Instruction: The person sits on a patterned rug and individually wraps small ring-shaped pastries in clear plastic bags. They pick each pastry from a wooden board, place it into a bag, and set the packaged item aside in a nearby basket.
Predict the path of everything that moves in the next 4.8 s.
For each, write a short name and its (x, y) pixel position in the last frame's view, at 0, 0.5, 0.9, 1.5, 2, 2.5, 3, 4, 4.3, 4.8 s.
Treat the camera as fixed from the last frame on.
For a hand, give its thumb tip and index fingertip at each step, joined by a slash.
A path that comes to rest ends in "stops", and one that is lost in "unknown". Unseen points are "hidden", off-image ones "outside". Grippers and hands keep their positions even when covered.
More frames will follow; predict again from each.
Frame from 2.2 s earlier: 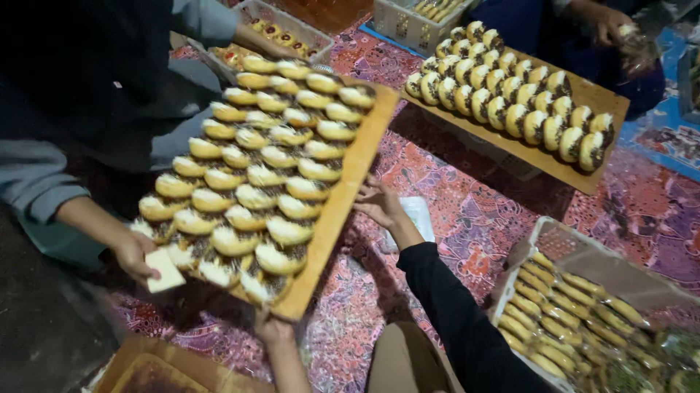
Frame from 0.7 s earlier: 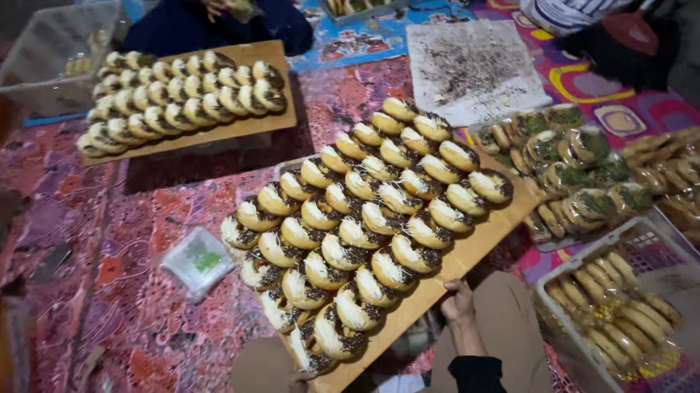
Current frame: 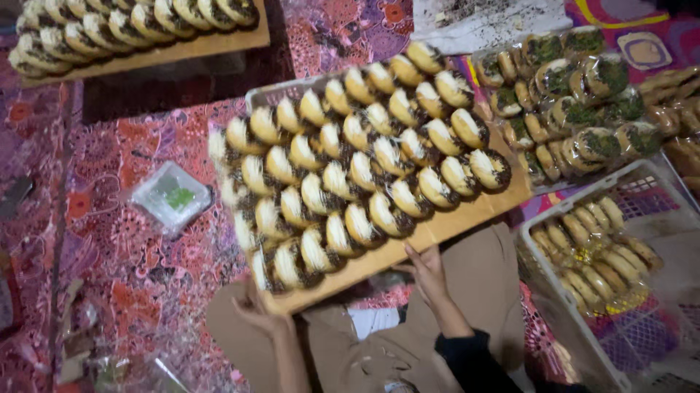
wooden board loaded with topped donuts: (370, 180) (376, 200) stops
chocolate and cheese donut: (489, 170) (489, 170) (489, 170) (489, 170) (489, 170) (489, 170) (489, 170) (489, 170) (489, 170) (485, 196)
clear plastic bag with green logo: hidden hidden hidden (384, 293) (384, 285) (397, 298) (397, 298) (397, 298) (382, 326) (314, 338)
left hand: (235, 300)/(244, 280) (222, 251)/(229, 244) (302, 304)/(293, 288) (368, 312)/(366, 304) (365, 311)/(353, 297) (381, 323)/(369, 299) (287, 257)/(290, 251) (327, 309)/(343, 298) (361, 301)/(367, 290) (288, 326)/(297, 318)
right hand: (408, 247)/(416, 231) (389, 246)/(399, 241) (387, 280)/(388, 268) (369, 262)/(367, 262) (381, 282)/(380, 280) (435, 316)/(439, 278) (461, 235)/(451, 228) (440, 284)/(426, 267) (396, 381)/(394, 347) (464, 201)/(529, 178)

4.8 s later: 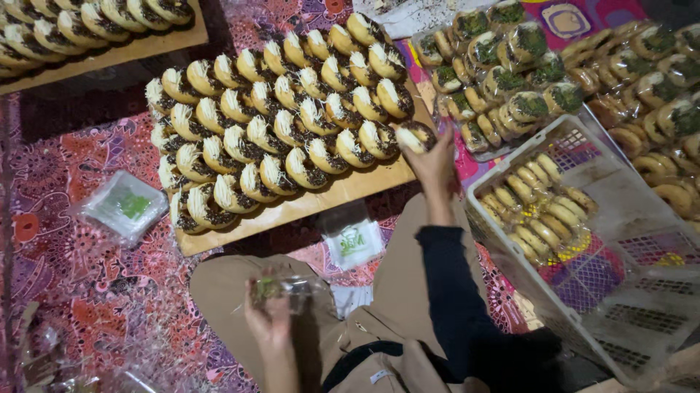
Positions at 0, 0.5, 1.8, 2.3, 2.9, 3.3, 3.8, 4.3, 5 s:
chocolate and cheese donut: (416, 138) (432, 155) (336, 290) (363, 364) (283, 315) (300, 339) (337, 325) (342, 334) (315, 331)
clear plastic bag with green logo: (276, 293) (279, 276) (343, 274) (373, 343) (290, 304) (306, 328) (338, 321) (345, 328) (321, 325)
left hand: (248, 283)/(257, 276) (248, 274)/(262, 263) (318, 268)/(329, 253) (360, 307)/(366, 309) (272, 304)/(294, 297) (269, 311)/(258, 292) (263, 338)/(269, 325) (283, 332)/(287, 323) (343, 332)/(321, 302)
right hand: (400, 147)/(454, 117) (412, 168)/(457, 145) (358, 310)/(349, 305) (357, 319)/(339, 306) (404, 234)/(394, 211) (312, 279)/(309, 269) (336, 314)/(328, 283) (345, 305)/(345, 286) (327, 340)/(328, 318)

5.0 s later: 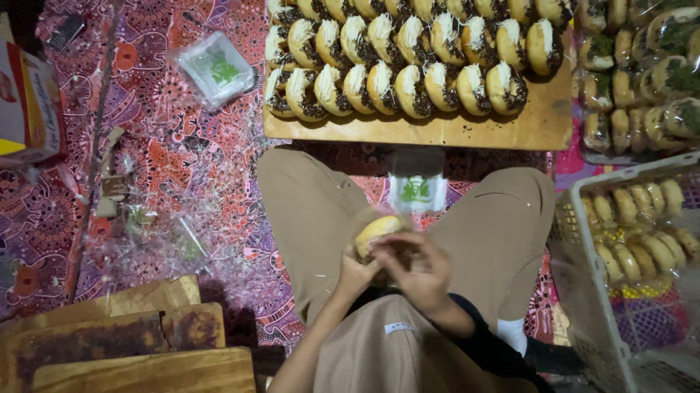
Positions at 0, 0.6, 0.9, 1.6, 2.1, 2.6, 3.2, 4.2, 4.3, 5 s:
chocolate and cheese donut: (380, 237) (371, 248) (356, 247) (297, 203) (370, 165) stops
clear plastic bag with green logo: (380, 237) (370, 254) (356, 251) (302, 203) (370, 166) stops
clear plastic bag with green logo: (417, 190) (417, 190) (417, 190) (417, 190) (417, 190) (414, 181) (412, 197) (444, 179) (452, 178) (345, 173)
left hand: (392, 253)/(378, 219) (334, 230)/(353, 217) (317, 211)/(327, 216) (281, 219)/(280, 222) (355, 163)/(352, 164) (394, 177)/(379, 162) (440, 218)/(442, 209) (440, 174)/(438, 151) (434, 175)/(447, 157) (320, 165)/(334, 161)
right hand: (386, 250)/(394, 231) (394, 219)/(385, 218) (375, 206)/(374, 209) (349, 201)/(350, 203) (415, 164)/(414, 154) (423, 194)/(423, 187) (431, 232)/(430, 220) (519, 226)/(523, 205) (470, 227)/(471, 208) (501, 104)/(571, 71)

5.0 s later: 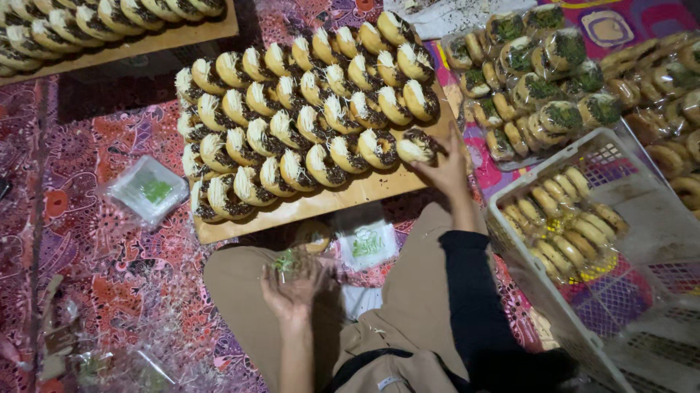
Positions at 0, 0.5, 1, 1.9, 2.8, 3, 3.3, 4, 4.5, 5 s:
chocolate and cheese donut: (417, 148) (426, 142) (354, 274) (345, 302) (371, 369) (368, 349) (328, 339) (333, 331) (337, 336) (342, 342)
clear plastic bag with green logo: (291, 265) (298, 260) (321, 258) (349, 304) (370, 362) (367, 346) (330, 332) (336, 325) (339, 334) (343, 344)
left hand: (264, 267)/(280, 255) (266, 270)/(291, 248) (284, 266)/(306, 237) (320, 279)/(319, 266) (356, 322)/(363, 317) (356, 324)/(358, 317) (311, 315)/(324, 302) (321, 320)/(323, 318) (318, 319)/(321, 307) (335, 328)/(334, 323)
right hand: (409, 162)/(453, 121) (410, 166)/(451, 141) (354, 298)/(370, 254) (361, 324)/(351, 314) (359, 335)/(340, 319) (364, 323)/(353, 308) (414, 237)/(409, 224) (344, 289)/(339, 281) (327, 337)/(318, 317) (348, 335)/(329, 317)

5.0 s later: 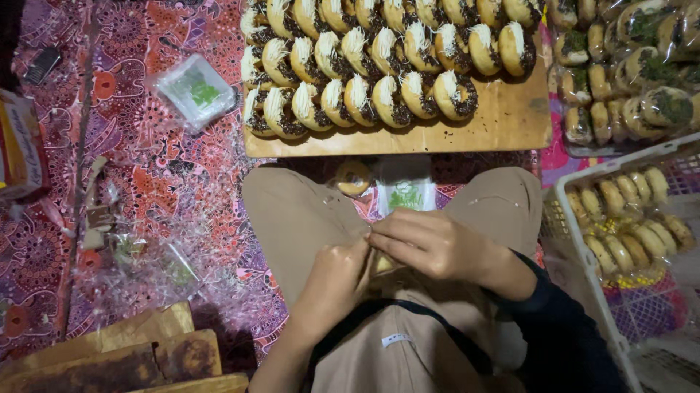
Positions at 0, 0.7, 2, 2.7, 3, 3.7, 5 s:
chocolate and cheese donut: (382, 263) (347, 203) (352, 174) (357, 168) stops
chocolate and cheese donut: (455, 96) (455, 96) (455, 96) (455, 96) (455, 96) (456, 88) (390, 194)
clear plastic bag with green logo: (382, 265) (349, 207) (351, 180) (354, 172) stops
clear plastic bag with green logo: (406, 196) (406, 196) (398, 200) (397, 190) (418, 206) (359, 181) (360, 186)
left hand: (372, 251)/(371, 247) (362, 266)/(308, 231) (332, 176)/(322, 183) (394, 190)/(382, 177) (427, 207)/(429, 208) (326, 164)/(336, 163) (324, 172)/(337, 152)
right hand: (392, 257)/(379, 234) (346, 232)/(351, 192) (408, 187)/(411, 187) (409, 196)/(409, 191) (427, 230)/(428, 216) (435, 98)/(502, 72) (389, 220)/(407, 176)

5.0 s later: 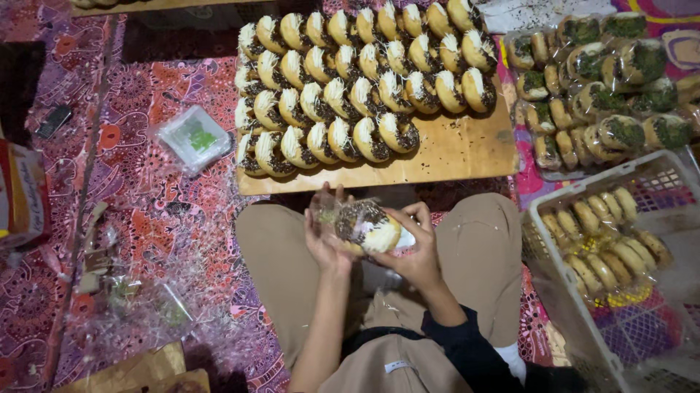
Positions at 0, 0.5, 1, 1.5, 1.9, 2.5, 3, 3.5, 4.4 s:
chocolate and cheese donut: (369, 227) (345, 217) (368, 239) (397, 292) (391, 300) (371, 294) (361, 297) (334, 238) (296, 220)
clear plastic bag with green logo: (341, 222) (338, 217) (372, 233) (397, 288) (394, 298) (370, 292) (367, 292) (335, 241) (301, 222)
left hand: (307, 210)/(319, 190) (333, 230)/(357, 181) (339, 222)/(343, 208) (381, 262)/(389, 257) (379, 267)/(382, 264) (358, 265)/(361, 262) (352, 274)/(353, 277) (332, 275)/(305, 243) (270, 244)/(268, 242)
right hand: (370, 253)/(384, 210) (351, 251)/(367, 195) (382, 264)/(373, 254) (382, 264)/(376, 246) (387, 270)/(374, 252) (380, 275)/(376, 259) (377, 261)/(379, 245) (344, 266)/(354, 222) (332, 228)/(333, 226)

